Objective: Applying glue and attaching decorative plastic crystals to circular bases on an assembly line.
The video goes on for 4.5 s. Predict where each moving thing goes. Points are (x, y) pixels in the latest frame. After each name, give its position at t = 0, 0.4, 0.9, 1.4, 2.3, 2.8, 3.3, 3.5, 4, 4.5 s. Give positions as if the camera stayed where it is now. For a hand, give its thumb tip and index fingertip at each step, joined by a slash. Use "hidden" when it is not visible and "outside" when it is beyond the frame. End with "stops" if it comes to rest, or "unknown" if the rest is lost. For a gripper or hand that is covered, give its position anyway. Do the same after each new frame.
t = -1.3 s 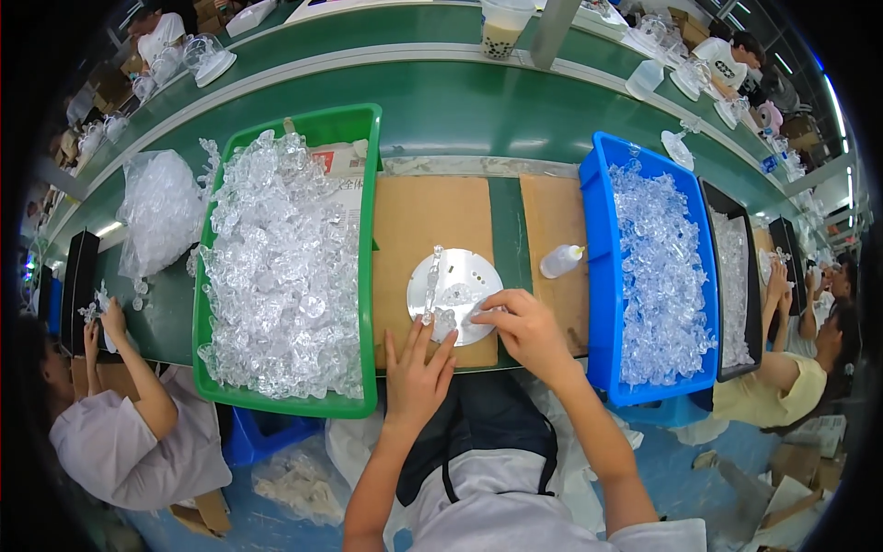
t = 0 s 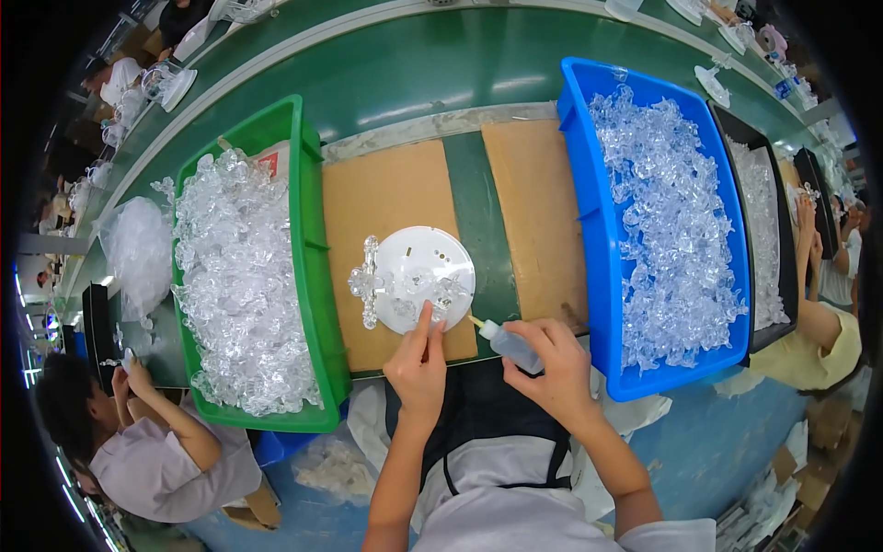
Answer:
white round base with clear crystal cross and ornaments: (424, 280) (424, 280) (423, 280) (422, 281) (425, 281) (425, 280) (427, 280) (426, 280) (384, 298) (298, 38)
small clear glue bottle with yellow nozzle: (513, 346) (500, 352) (502, 346) (513, 341) (463, 364) (465, 364) (545, 225) (534, 231) stops
left hand: (438, 325)/(427, 300) (436, 326)/(425, 304) (436, 326)/(425, 304) (438, 327)/(428, 302) (416, 319)/(401, 293) (412, 319)/(400, 295) (423, 317)/(410, 292) (420, 342)/(406, 323) (432, 355)/(419, 333) (430, 353)/(419, 333)
right hand: (514, 360)/(514, 329) (500, 365)/(494, 334) (501, 358)/(498, 327) (511, 354)/(514, 322) (467, 373)/(469, 343) (469, 374)/(472, 340) (532, 241)/(569, 204) (532, 280)/(565, 239) (424, 310)/(425, 293) (426, 305)/(408, 265)

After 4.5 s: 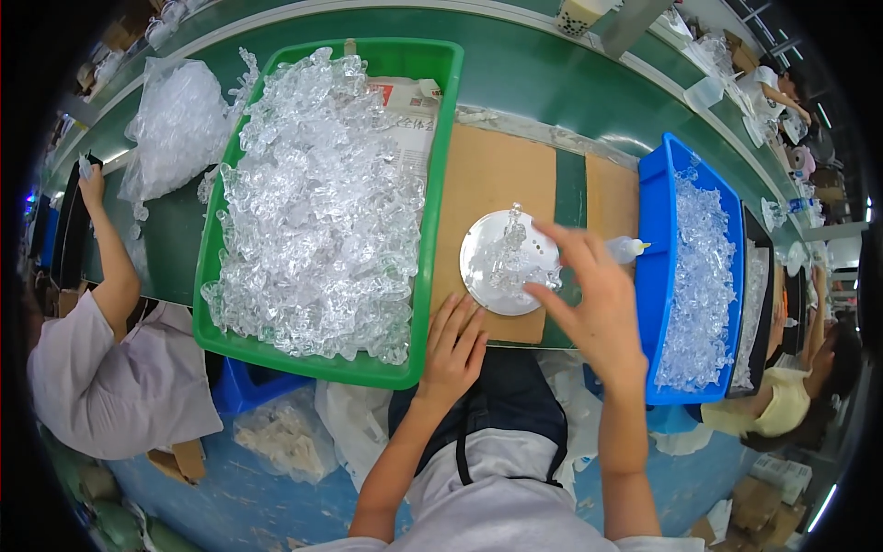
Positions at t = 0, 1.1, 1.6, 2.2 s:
right hand: (536, 282)/(537, 242) (677, 297)/(675, 278) (555, 352)/(560, 333) (525, 307)/(530, 283)

